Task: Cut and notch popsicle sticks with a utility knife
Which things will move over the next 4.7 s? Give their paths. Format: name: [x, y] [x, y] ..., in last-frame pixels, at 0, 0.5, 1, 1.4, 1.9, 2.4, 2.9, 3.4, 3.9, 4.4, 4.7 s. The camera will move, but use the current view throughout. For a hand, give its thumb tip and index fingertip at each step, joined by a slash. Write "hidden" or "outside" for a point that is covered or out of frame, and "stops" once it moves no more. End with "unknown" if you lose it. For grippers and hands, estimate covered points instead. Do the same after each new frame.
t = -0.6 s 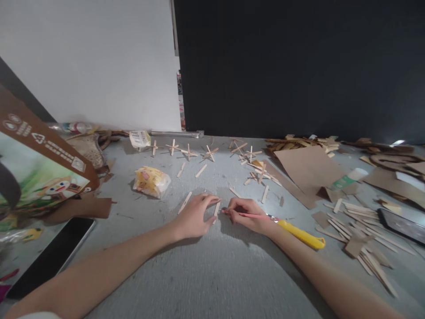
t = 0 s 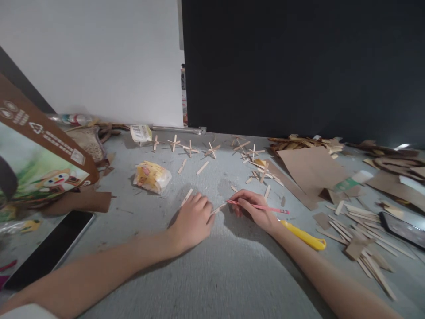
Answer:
red pencil: [257, 206] [249, 220] stops
right hand: [235, 198]/[231, 202] [228, 215]/[223, 216] [225, 217]/[225, 218] stops

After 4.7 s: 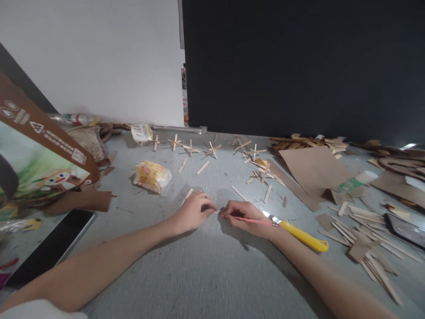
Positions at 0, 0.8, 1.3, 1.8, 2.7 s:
red pencil: [249, 220] [249, 221] [245, 216] [233, 223] [233, 223]
yellow utility knife: [299, 233] [299, 233] [299, 233] [288, 227] [255, 226]
short popsicle stick: [218, 212] [218, 211] [217, 210] [215, 199] [213, 195]
left hand: [214, 209]/[218, 213] [214, 210]/[217, 213] [214, 204]/[217, 202] [218, 213]/[216, 194] [218, 207]/[217, 186]
right hand: [224, 219]/[226, 221] [225, 220]/[226, 222] [237, 202]/[228, 199] [280, 223]/[283, 220] [247, 224]/[245, 213]

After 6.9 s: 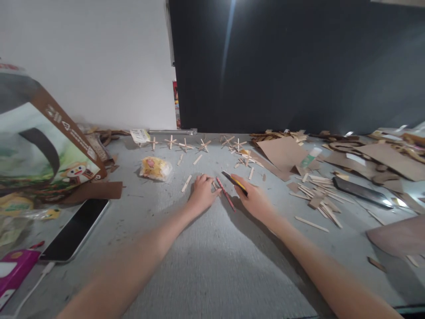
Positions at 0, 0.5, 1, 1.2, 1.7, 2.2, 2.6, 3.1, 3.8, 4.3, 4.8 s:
yellow utility knife: [238, 184] [230, 201] [229, 202] [229, 202] [229, 202] [229, 202] [223, 201] [212, 193] [219, 196] [224, 197] [223, 203]
short popsicle stick: [214, 187] [211, 197] [211, 196] [211, 197] [211, 197] [210, 197] [210, 198] [210, 198] [208, 196] [202, 183] [202, 185]
left hand: [219, 190]/[216, 186] [216, 203]/[211, 196] [218, 203]/[212, 196] [217, 203]/[212, 196] [218, 203]/[212, 196] [217, 203]/[211, 195] [216, 201]/[211, 196] [217, 202]/[209, 184] [195, 191]/[197, 180] [212, 192]/[203, 175] [213, 193]/[205, 180]
right hand: [237, 187]/[229, 176] [229, 199]/[220, 195] [228, 200]/[219, 197] [228, 201]/[219, 197] [228, 201]/[218, 197] [228, 202]/[219, 198] [223, 201]/[220, 198] [222, 195]/[216, 196] [222, 193]/[219, 196] [222, 198]/[213, 187] [222, 205]/[213, 192]

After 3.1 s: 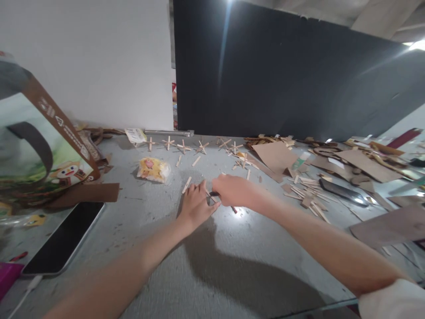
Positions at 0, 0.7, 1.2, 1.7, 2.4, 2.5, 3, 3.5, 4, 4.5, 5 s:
yellow utility knife: [214, 194] [221, 197] [226, 198] [225, 204] [217, 198] stops
short popsicle stick: [212, 198] [211, 197] [204, 184] stops
left hand: [218, 203]/[209, 185] [195, 192]/[197, 181] [215, 193]/[204, 176] [215, 194]/[206, 181] [215, 196]/[210, 183] [216, 195]/[209, 183] [216, 195]/[209, 181] [212, 197]/[210, 182] stops
right hand: [224, 196]/[219, 197] [225, 194]/[221, 197] [224, 199]/[215, 188] [224, 205]/[215, 192] [225, 215]/[214, 195] [225, 216]/[214, 196] stops

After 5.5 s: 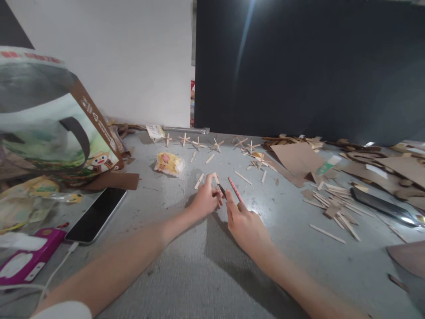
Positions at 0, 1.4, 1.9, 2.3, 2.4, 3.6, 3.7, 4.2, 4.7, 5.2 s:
right hand: [233, 215]/[224, 192] [230, 206]/[225, 189] stops

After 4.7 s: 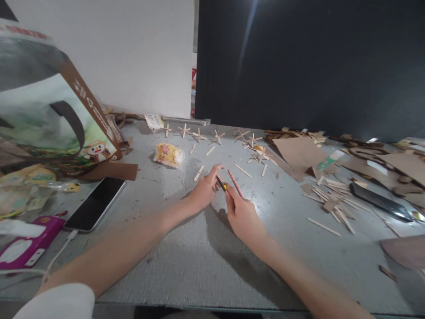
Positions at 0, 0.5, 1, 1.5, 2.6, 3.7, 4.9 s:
left hand: [217, 186]/[224, 171] [218, 187]/[226, 173] [215, 188]/[222, 178] [218, 191]/[224, 175] [219, 190]/[223, 180] [220, 193]/[224, 182] [223, 193]/[224, 180]
right hand: [227, 195]/[221, 187] [227, 195]/[220, 187] [225, 195]/[218, 186] [226, 196]/[219, 190] [226, 195]/[219, 198] [226, 195]/[221, 200] [227, 194]/[222, 201]

